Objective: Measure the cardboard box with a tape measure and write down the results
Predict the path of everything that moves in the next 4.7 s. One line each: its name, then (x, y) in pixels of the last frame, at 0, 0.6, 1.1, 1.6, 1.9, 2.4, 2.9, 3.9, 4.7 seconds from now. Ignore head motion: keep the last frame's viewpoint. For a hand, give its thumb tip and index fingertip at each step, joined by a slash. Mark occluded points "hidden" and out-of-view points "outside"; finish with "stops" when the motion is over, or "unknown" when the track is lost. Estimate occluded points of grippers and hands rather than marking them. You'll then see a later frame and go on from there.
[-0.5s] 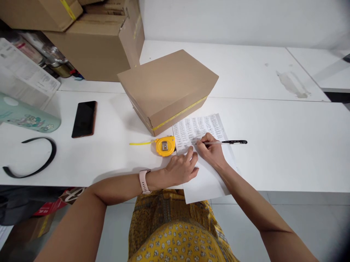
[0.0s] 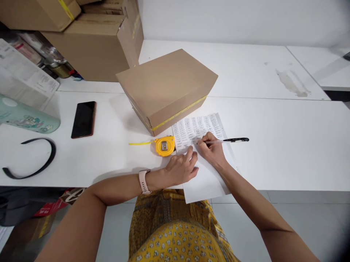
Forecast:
yellow tape measure: (165, 146) (165, 146) (165, 146) (165, 146) (165, 146) (165, 146) (165, 146) (165, 147) (138, 133)
black and clear pen: (223, 140) (222, 141) (222, 141) (222, 141) (222, 140) (223, 140) (246, 141) (239, 145) (239, 145)
left hand: (195, 167)/(193, 153) (195, 167)/(194, 153) (195, 168)/(194, 153) (195, 167)/(194, 153) (195, 167)/(193, 153) (195, 168)/(194, 153) (194, 166)/(193, 153) (170, 156)/(166, 137) (152, 142)/(142, 122)
right hand: (199, 142)/(204, 146) (198, 141)/(203, 145) (198, 142)/(204, 145) (198, 142)/(204, 145) (199, 141)/(205, 144) (199, 141)/(206, 145) (241, 127)/(238, 125) (246, 129)/(240, 120) (279, 66)/(259, 83)

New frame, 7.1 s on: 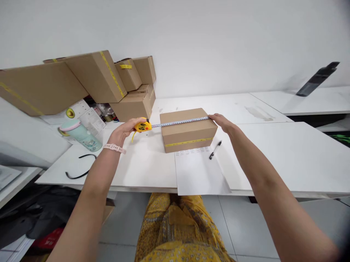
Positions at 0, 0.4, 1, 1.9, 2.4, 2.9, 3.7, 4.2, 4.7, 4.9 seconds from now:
cardboard box with yellow tape stripe: hidden (183, 130) (182, 127) (182, 127) (182, 127) (186, 124) (183, 118) stops
yellow tape measure: (143, 127) (150, 126) (151, 127) (207, 151) (168, 158) (154, 135) (188, 163) (187, 162) (187, 163) (185, 173)
left hand: (147, 120)/(148, 123) (154, 121)/(155, 124) (157, 128)/(159, 127) (211, 139)/(207, 147) (176, 152)/(171, 148) (156, 127)/(157, 128) (195, 160)/(189, 159) (194, 160)/(189, 158) (193, 162)/(188, 160) (191, 175)/(188, 167)

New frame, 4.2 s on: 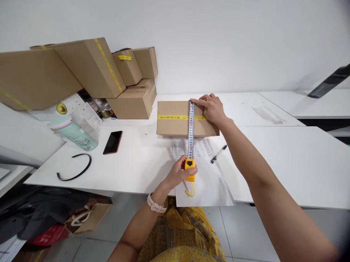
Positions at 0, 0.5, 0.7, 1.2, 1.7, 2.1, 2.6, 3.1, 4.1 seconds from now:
cardboard box with yellow tape stripe: (187, 119) (187, 119) (187, 120) (181, 128) (185, 125) stops
yellow tape measure: (190, 170) (189, 170) (187, 182) (187, 189) (189, 198) (167, 175) (157, 158) stops
black and clear pen: (219, 154) (219, 154) (219, 154) (219, 154) (219, 154) (218, 154) (235, 157) (225, 159) (218, 151)
left hand: (198, 169)/(192, 165) (197, 171)/(191, 167) (194, 186)/(191, 175) (195, 199)/(192, 182) (198, 218)/(189, 177) (173, 183)/(168, 159) (175, 168)/(174, 159) (206, 189)/(203, 169) (205, 184)/(201, 168)
right hand: (202, 103)/(190, 100) (201, 103)/(193, 99) (195, 106)/(195, 101) (197, 129)/(194, 126) (218, 150)/(211, 150) (214, 151)/(217, 154) (232, 153)/(229, 150) (224, 151)/(212, 154) (201, 153)/(206, 157)

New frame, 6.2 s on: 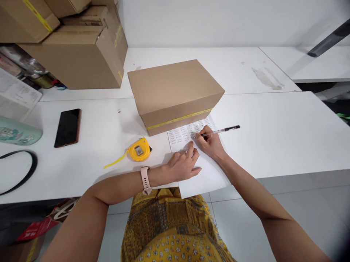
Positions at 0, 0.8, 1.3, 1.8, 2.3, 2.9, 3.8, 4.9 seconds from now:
yellow tape measure: (139, 150) (139, 150) (139, 150) (139, 150) (139, 150) (139, 150) (143, 150) (127, 126)
left hand: (199, 168)/(194, 151) (199, 168)/(194, 151) (199, 168)/(194, 151) (199, 168)/(194, 150) (199, 168)/(194, 150) (199, 168)/(194, 150) (155, 156)/(147, 142) (131, 152)/(134, 128)
right hand: (195, 135)/(201, 139) (197, 135)/(202, 138) (197, 135)/(202, 138) (198, 134)/(202, 137) (198, 134)/(203, 137) (198, 134)/(203, 137) (234, 129)/(230, 117) (240, 78)/(225, 99)

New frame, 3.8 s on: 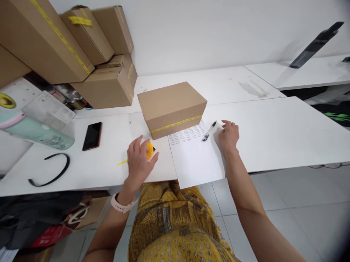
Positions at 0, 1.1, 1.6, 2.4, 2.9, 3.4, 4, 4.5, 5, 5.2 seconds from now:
cardboard box with yellow tape stripe: (172, 109) (172, 109) (172, 109) (169, 114) (166, 113) (164, 114) (151, 111) stops
yellow tape measure: (148, 150) (138, 125) (123, 109) (123, 107) (118, 109) (113, 110) (150, 151) (187, 138) (190, 141) (173, 146)
left hand: (157, 153)/(152, 142) (141, 136)/(142, 126) (122, 104)/(126, 105) (121, 102)/(127, 103) (116, 104)/(122, 104) (109, 106)/(117, 107) (148, 154)/(154, 139) (186, 125)/(182, 130) (189, 128)/(184, 131) (176, 142)/(170, 136)
right hand: (225, 131)/(220, 122) (206, 93)/(204, 106) (196, 89)/(199, 94) (188, 96)/(190, 99) (187, 94)/(186, 90) (186, 95)/(187, 94) (181, 74)/(184, 83) (160, 87)/(165, 90) (162, 87)/(165, 91) (172, 68)/(171, 78)

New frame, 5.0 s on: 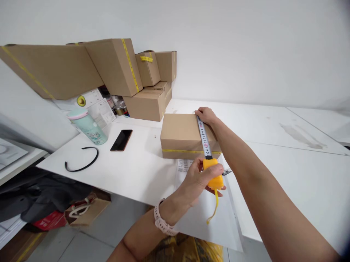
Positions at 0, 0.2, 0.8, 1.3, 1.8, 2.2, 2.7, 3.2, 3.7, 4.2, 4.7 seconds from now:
cardboard box with yellow tape stripe: (189, 136) (189, 136) (196, 137) (195, 122) (195, 123) (194, 122) (193, 130) (192, 135) stops
yellow tape measure: (213, 173) (196, 176) (155, 140) (187, 175) (191, 181) (196, 182) (186, 193) (191, 217) (185, 220) (152, 172) (150, 170)
black and clear pen: (226, 172) (226, 172) (226, 172) (226, 172) (226, 172) (226, 172) (226, 172) (226, 172) (226, 172) (231, 169) (275, 187)
left hand: (225, 165)/(213, 163) (207, 175)/(197, 164) (160, 137)/(157, 132) (195, 180)/(191, 165) (200, 186)/(194, 172) (205, 193)/(197, 173) (195, 208)/(189, 181) (199, 243)/(197, 202) (192, 249)/(186, 192) (154, 176)/(154, 161) (195, 227)/(197, 196)
right hand: (194, 112)/(197, 116) (210, 98)/(206, 106) (220, 119)/(223, 121) (219, 105)/(213, 106) (215, 109)/(204, 102) (215, 109)/(204, 103) (205, 120)/(207, 112) (257, 136)/(235, 129) (206, 201)/(205, 206) (246, 169)/(237, 167) (244, 176)/(245, 178)

